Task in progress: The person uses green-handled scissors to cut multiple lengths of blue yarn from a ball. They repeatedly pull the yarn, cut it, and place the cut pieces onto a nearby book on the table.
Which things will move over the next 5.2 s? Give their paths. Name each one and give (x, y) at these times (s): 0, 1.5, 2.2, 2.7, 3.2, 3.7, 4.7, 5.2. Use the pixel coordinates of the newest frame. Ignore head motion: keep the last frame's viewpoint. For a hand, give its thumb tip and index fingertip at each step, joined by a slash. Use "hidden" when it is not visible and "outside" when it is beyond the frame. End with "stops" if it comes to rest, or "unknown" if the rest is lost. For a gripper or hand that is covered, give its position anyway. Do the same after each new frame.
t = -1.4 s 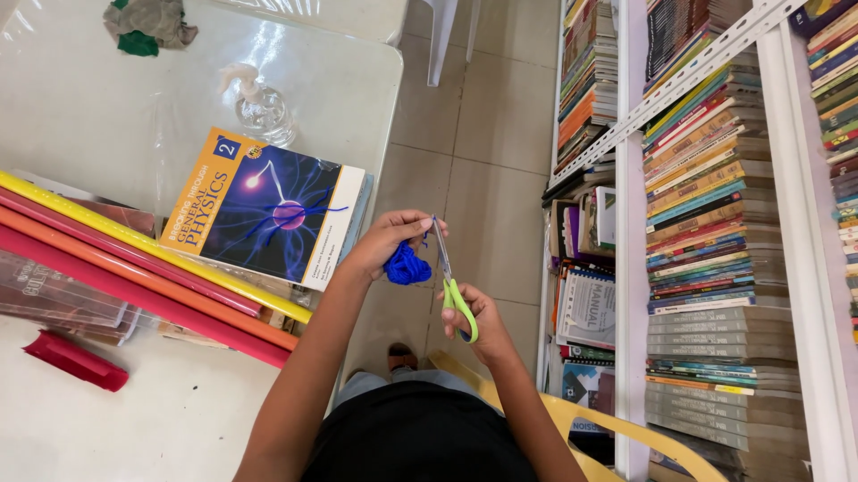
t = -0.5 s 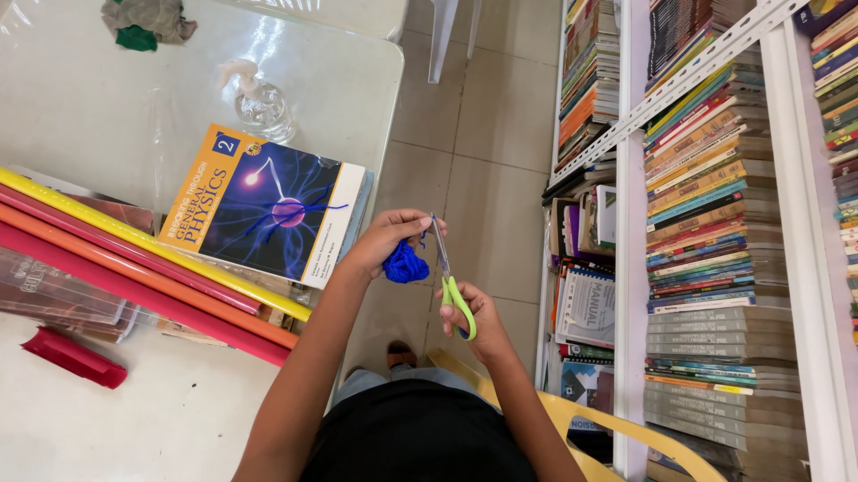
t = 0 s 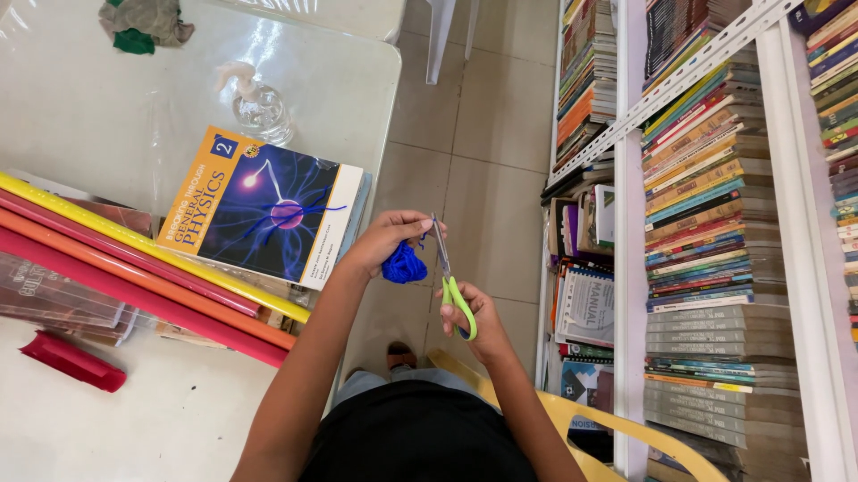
green-handled scissors: (449, 280) (426, 186) (277, 178) (323, 184) (406, 203) (475, 217) (523, 251) (576, 247)
blue yarn ball: (404, 264) (346, 266) (270, 292) (297, 277) (385, 276) (429, 285) (454, 276) (434, 253)
short blue yarn strand: hidden (383, 218) (281, 217) hidden hidden hidden hidden hidden
left hand: (428, 224)/(440, 226) (351, 216)/(365, 212) (246, 246)/(261, 236) (272, 220)/(299, 210) (376, 200)/(407, 197) (439, 219)/(465, 228) (435, 239)/(444, 250) (431, 229)/(433, 227)
right hand: (442, 307)/(440, 296) (396, 222)/(411, 198) (286, 207)/(292, 183) (308, 224)/(323, 197) (386, 240)/(404, 215) (450, 250)/(462, 228) (485, 248)/(506, 246) (535, 243)/(557, 242)

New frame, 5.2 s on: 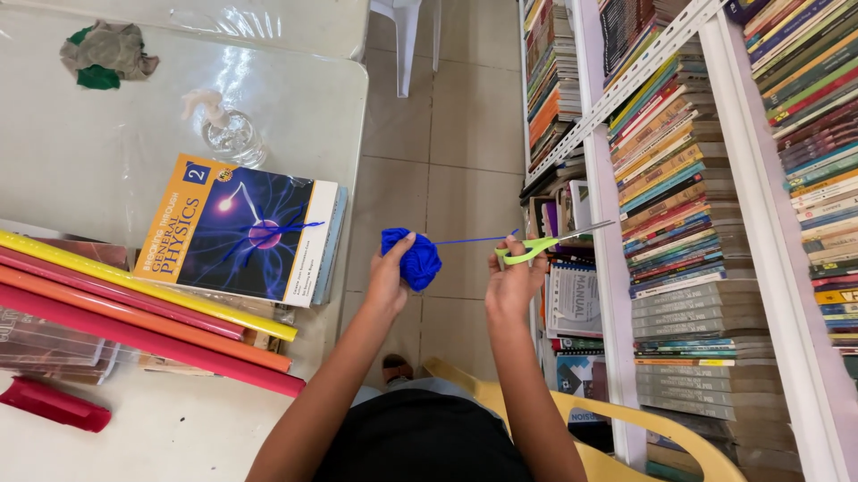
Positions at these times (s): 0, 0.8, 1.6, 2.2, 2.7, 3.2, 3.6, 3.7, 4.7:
green-handled scissors: (551, 241) (556, 236) (443, 292) (430, 289) (426, 289) (426, 288) (443, 280) (467, 263) (447, 178)
blue yarn ball: (414, 260) (403, 254) (395, 251) (396, 258) (395, 260) (401, 258) (402, 258) (402, 259) (375, 276)
left hand: (409, 237)/(412, 235) (397, 220)/(417, 216) (389, 220)/(405, 215) (395, 227)/(409, 221) (401, 236)/(410, 225) (409, 238)/(416, 224) (407, 236)/(413, 223) (407, 236)/(413, 223) (394, 264)/(399, 253)
right hand: (511, 241)/(532, 238) (511, 244)/(535, 233) (441, 321)/(437, 314) (424, 319)/(423, 312) (417, 319)/(418, 312) (414, 317)/(416, 310) (424, 308)/(431, 296) (438, 289)/(451, 274) (413, 212)/(433, 190)

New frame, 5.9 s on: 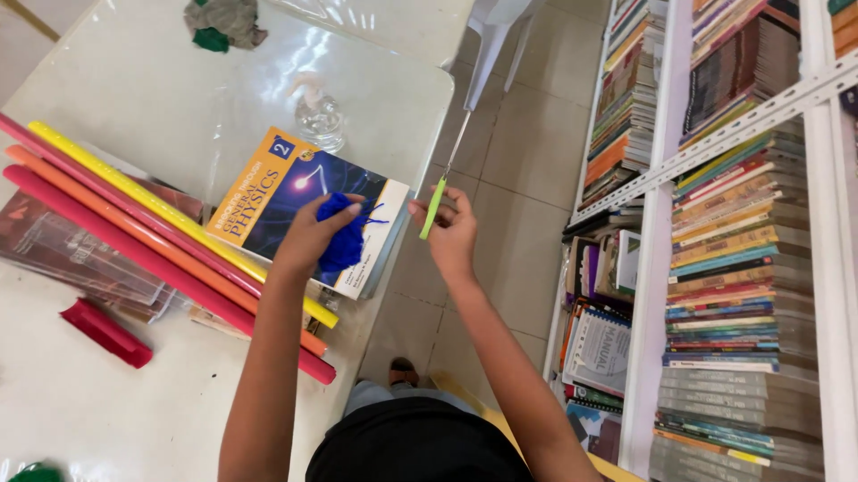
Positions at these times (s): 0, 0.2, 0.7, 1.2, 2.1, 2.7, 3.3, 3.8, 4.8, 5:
green-handled scissors: (442, 181) (462, 199) (518, 241) (607, 263) (628, 264) (522, 300) (471, 305) (469, 301) (510, 285) (522, 256)
blue yarn ball: (341, 234) (398, 248) (463, 278) (456, 294) (437, 266) (429, 257) (439, 262) (440, 266) (440, 272) (438, 277)
left hand: (356, 207)/(359, 200) (412, 220)/(420, 214) (485, 250)/(488, 254) (490, 292)/(495, 293) (457, 243)/(475, 236) (446, 233)/(462, 223) (456, 238)/(472, 228) (459, 244)/(477, 231) (465, 250)/(469, 249) (467, 258)/(470, 257)
right hand: (413, 207)/(431, 190) (433, 233)/(453, 208) (488, 272)/(508, 250) (593, 271)/(622, 260) (584, 284)/(607, 270) (510, 322)/(508, 312) (462, 333)/(456, 324) (457, 332)/(456, 321) (470, 309)/(488, 292) (485, 275)/(512, 259)

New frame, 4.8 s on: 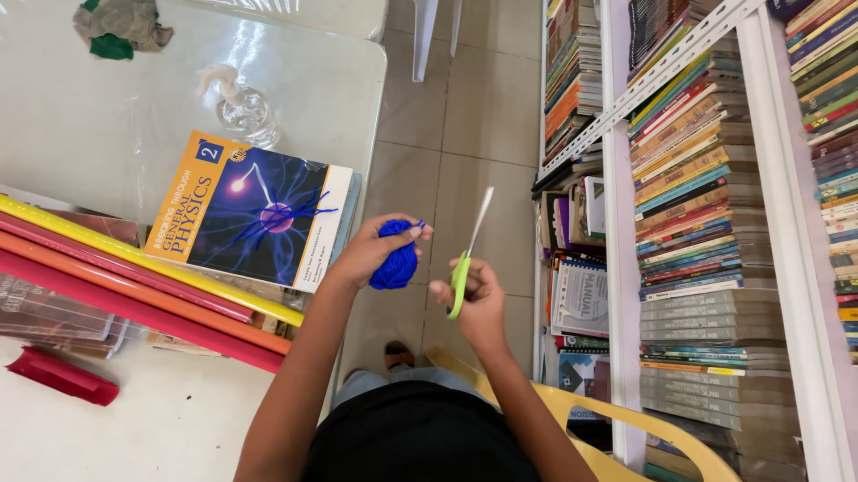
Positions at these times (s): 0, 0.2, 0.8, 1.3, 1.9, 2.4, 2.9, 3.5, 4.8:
green-handled scissors: (466, 256) (472, 225) (442, 192) (418, 138) (330, 170) (349, 158) (334, 178) (237, 195) (394, 170)
blue yarn ball: (394, 257) (394, 262) (381, 264) (281, 260) (231, 230) (204, 220) (206, 267) (223, 274) (356, 240)
short blue yarn strand: (421, 225) (425, 234) (413, 233) (351, 198) (287, 213) (278, 207) (258, 215) hidden (276, 201)
left hand: (414, 230)/(420, 228) (419, 238)/(423, 236) (407, 243)/(409, 245) (306, 236)/(308, 232) (242, 229)/(236, 222) (215, 222)/(211, 212) (176, 203)/(144, 218) (183, 220)/(186, 232) (342, 185)/(366, 193)
right hand: (432, 288)/(447, 268) (438, 251)/(462, 229) (420, 228)/(434, 202) (389, 171)/(408, 151) (320, 199)/(338, 178) (333, 187)/(351, 167) (321, 209)/(338, 187) (255, 225)/(251, 198) (370, 208)/(383, 192)

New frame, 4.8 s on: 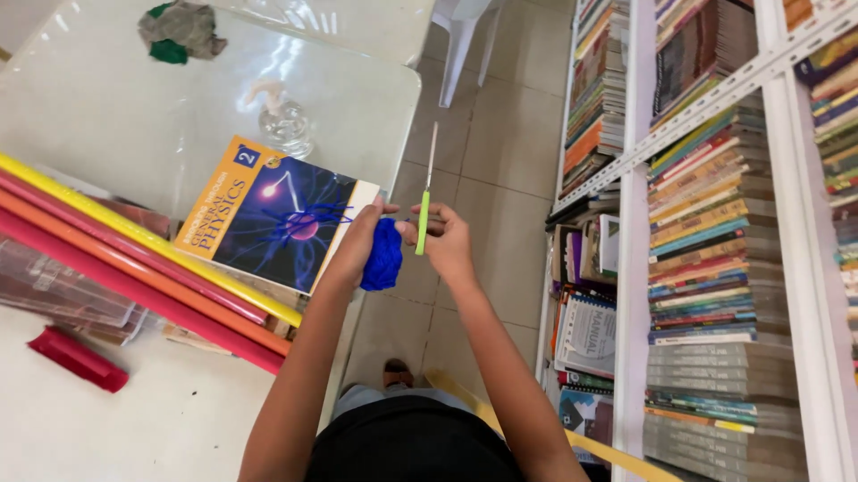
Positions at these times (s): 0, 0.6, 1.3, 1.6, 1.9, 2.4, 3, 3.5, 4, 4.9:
green-handled scissors: (426, 193) (498, 210) (589, 211) (609, 212) (611, 214) (595, 224) (478, 277) (448, 289) (448, 287) (446, 299)
blue yarn ball: (382, 256) (420, 267) (400, 270) (396, 275) (402, 277) (405, 249) (412, 253) (408, 254) (403, 255) (403, 264)
left hand: (375, 202)/(396, 211) (434, 221)/(444, 231) (428, 238)/(434, 254) (437, 270)/(439, 266) (440, 277)/(439, 275) (431, 227)/(438, 230) (429, 217)/(437, 218) (429, 222)/(436, 224) (428, 230)/(432, 227) (431, 238)/(445, 224)
right hand: (400, 226)/(413, 212) (458, 236)/(471, 221) (540, 219)/(558, 211) (558, 217)/(576, 211) (564, 218)/(581, 213) (552, 237)/(566, 228) (468, 303)/(466, 295) (443, 318)/(434, 317) (441, 315)/(432, 314) (438, 333)/(431, 326)

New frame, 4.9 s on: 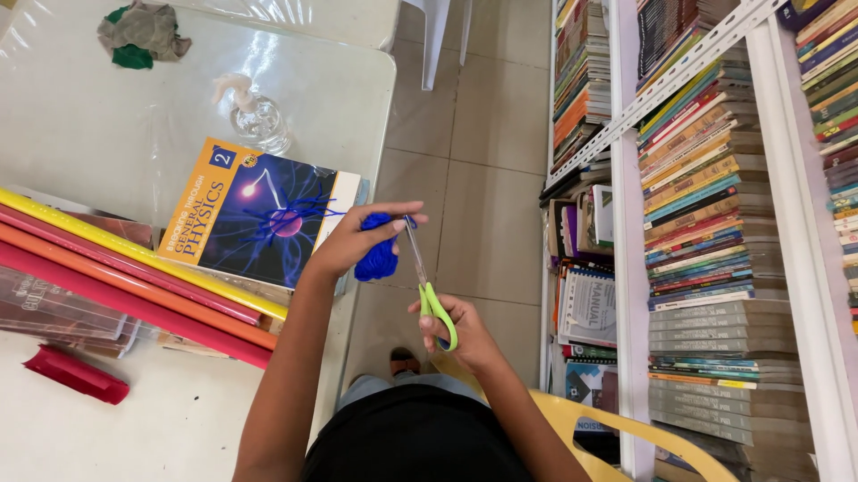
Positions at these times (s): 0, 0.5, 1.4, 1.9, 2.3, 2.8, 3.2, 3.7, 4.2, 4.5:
green-handled scissors: (425, 284) (431, 287) (467, 227) (430, 189) (341, 169) (250, 188) (279, 171) (377, 172) (500, 176) (564, 174)
blue yarn ball: (377, 252) (377, 250) (395, 258) (365, 253) (289, 249) (224, 272) (241, 268) (339, 252) (405, 255) (400, 238)
short blue yarn strand: hidden hidden (419, 236) (385, 229) (314, 211) (248, 229) (281, 222) (301, 223) (321, 224) (321, 224)
left hand: (402, 224)/(417, 208) (407, 228)/(407, 233) (418, 224)/(425, 228) (379, 214)/(386, 213) (290, 204)/(295, 203) (214, 230)/(207, 223) (234, 229)/(229, 217) (349, 216)/(350, 194) (416, 220)/(421, 214) (407, 225)/(405, 206)
right hand: (419, 318)/(412, 313) (426, 321)/(415, 313) (430, 251)/(449, 231) (396, 225)/(410, 202) (326, 211)/(335, 182) (271, 216)/(271, 191) (273, 211)/(284, 186) (355, 217)/(361, 192) (457, 210)/(472, 190) (514, 198)/(532, 181)

